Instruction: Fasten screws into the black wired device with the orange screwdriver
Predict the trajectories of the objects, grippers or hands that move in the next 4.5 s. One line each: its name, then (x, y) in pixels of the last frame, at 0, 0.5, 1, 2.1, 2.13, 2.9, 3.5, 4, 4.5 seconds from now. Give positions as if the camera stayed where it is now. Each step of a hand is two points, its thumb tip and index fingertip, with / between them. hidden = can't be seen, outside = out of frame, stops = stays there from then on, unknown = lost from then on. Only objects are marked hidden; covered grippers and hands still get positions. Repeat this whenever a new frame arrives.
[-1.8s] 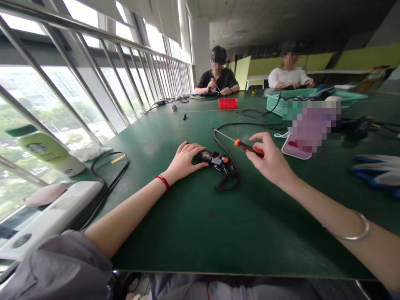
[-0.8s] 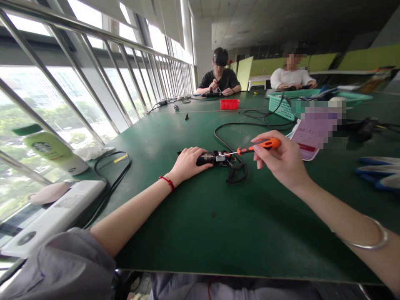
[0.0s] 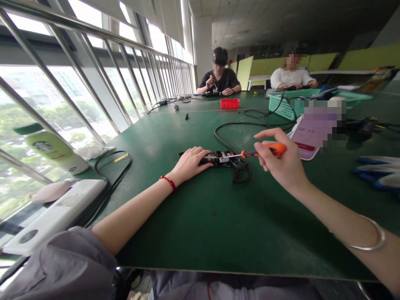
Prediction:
orange and black screwdriver: (253, 153) (253, 153) (252, 152) (251, 155) (252, 159) (262, 154) (259, 149) (259, 152) (259, 155)
right hand: (254, 147)/(257, 142) (252, 151)/(258, 140) (251, 153)/(262, 138) (249, 155)/(256, 141) (249, 154)/(255, 142) (261, 146)/(263, 155) (256, 150)/(263, 139) (254, 150)/(265, 134) (258, 147)/(265, 136)

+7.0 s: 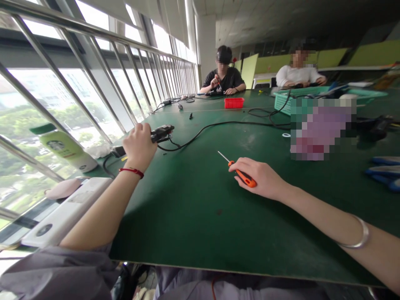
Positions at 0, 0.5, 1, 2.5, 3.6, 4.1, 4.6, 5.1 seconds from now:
orange and black screwdriver: (236, 170) (247, 151) (245, 156) (240, 157) (233, 161) (234, 162) (234, 162) (237, 160)
black wired device: (148, 140) (219, 162) (219, 160) (222, 155) (219, 155) stops
left hand: (154, 138)/(150, 132) (227, 170)/(225, 155) (154, 151)/(163, 141) (216, 164)/(219, 164) (214, 159)/(220, 159) (213, 169)/(214, 171) (218, 165)/(220, 165) (220, 167)/(223, 165)
right hand: (238, 179)/(231, 173) (244, 164)/(241, 154) (240, 172)/(238, 158) (238, 173)/(236, 162) (233, 177)/(230, 166) (236, 177)/(229, 166) (236, 177)/(229, 167) (239, 169)/(238, 161)

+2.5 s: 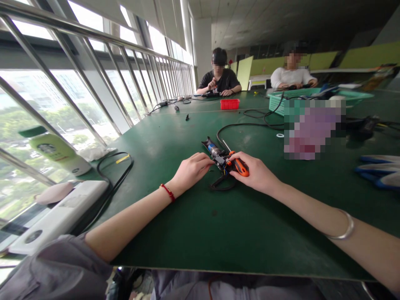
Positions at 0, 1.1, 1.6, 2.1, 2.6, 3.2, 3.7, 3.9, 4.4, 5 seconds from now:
orange and black screwdriver: (234, 158) (228, 162) (228, 163) (228, 163) (231, 161) (239, 152) (237, 159) (236, 159) (238, 158) (232, 148)
black wired device: (217, 156) (214, 156) (214, 157) (214, 157) (213, 155) (209, 155) (203, 156) stops
left hand: (210, 166)/(214, 165) (209, 161)/(214, 160) (208, 171)/(209, 172) (213, 167)/(215, 166) (214, 168)/(218, 166) (218, 170)/(215, 154) (209, 163)/(206, 154) (211, 165)/(208, 155) (210, 164)/(210, 155) (207, 161)/(211, 158)
right hand: (233, 173)/(230, 163) (228, 177)/(225, 167) (230, 178)/(223, 168) (231, 178)/(223, 168) (233, 170)/(232, 162) (244, 162)/(240, 155) (240, 165)/(240, 160) (241, 164)/(241, 160) (248, 157)/(244, 157) (231, 143)/(236, 139)

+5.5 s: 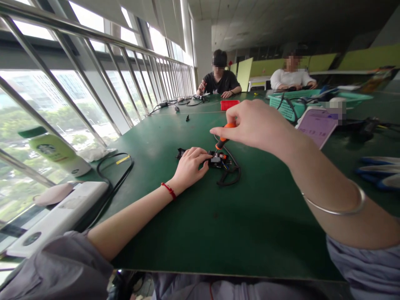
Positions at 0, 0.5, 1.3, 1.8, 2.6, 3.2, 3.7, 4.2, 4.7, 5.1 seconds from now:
orange and black screwdriver: (224, 137) (225, 140) (223, 140) (224, 140) (225, 137) (227, 143) (227, 143) (226, 146) stops
left hand: (208, 162)/(212, 159) (206, 161)/(212, 159) (208, 168)/(211, 162) (209, 169)/(211, 162) (209, 169)/(212, 162) (209, 169)/(212, 161) (209, 169)/(214, 161) (211, 172)/(216, 163) stops
right hand: (215, 132)/(234, 134) (217, 131)/(229, 131) (222, 138)/(224, 125) (222, 138)/(222, 125) (226, 136)/(221, 124) (219, 138)/(227, 132) (220, 138)/(226, 134) (217, 136)/(228, 140) (223, 135)/(232, 142) (222, 142)/(228, 145)

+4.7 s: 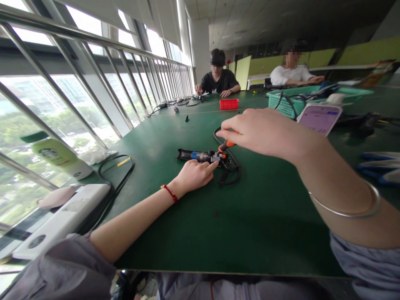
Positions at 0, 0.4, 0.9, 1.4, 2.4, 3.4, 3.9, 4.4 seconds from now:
orange and black screwdriver: (226, 144) (226, 146) (224, 146) (235, 142) (240, 149) hidden hidden (243, 145)
left hand: (211, 172)/(217, 163) (211, 172)/(217, 163) (184, 153)/(183, 147) (194, 158)/(188, 146) (195, 158)/(189, 149) stops
right hand: (221, 134)/(230, 141) (220, 142)/(226, 145) (220, 142)/(224, 144) (226, 135)/(231, 134) (238, 154)/(234, 155) unknown

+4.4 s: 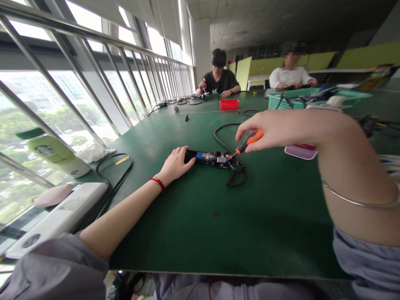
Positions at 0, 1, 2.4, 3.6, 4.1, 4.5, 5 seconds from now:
right hand: (246, 149)/(239, 146) (242, 139)/(252, 143) (242, 134)/(245, 133) (240, 131)/(244, 132) (243, 138)/(248, 140) (244, 136)/(253, 148) (240, 142)/(254, 157)

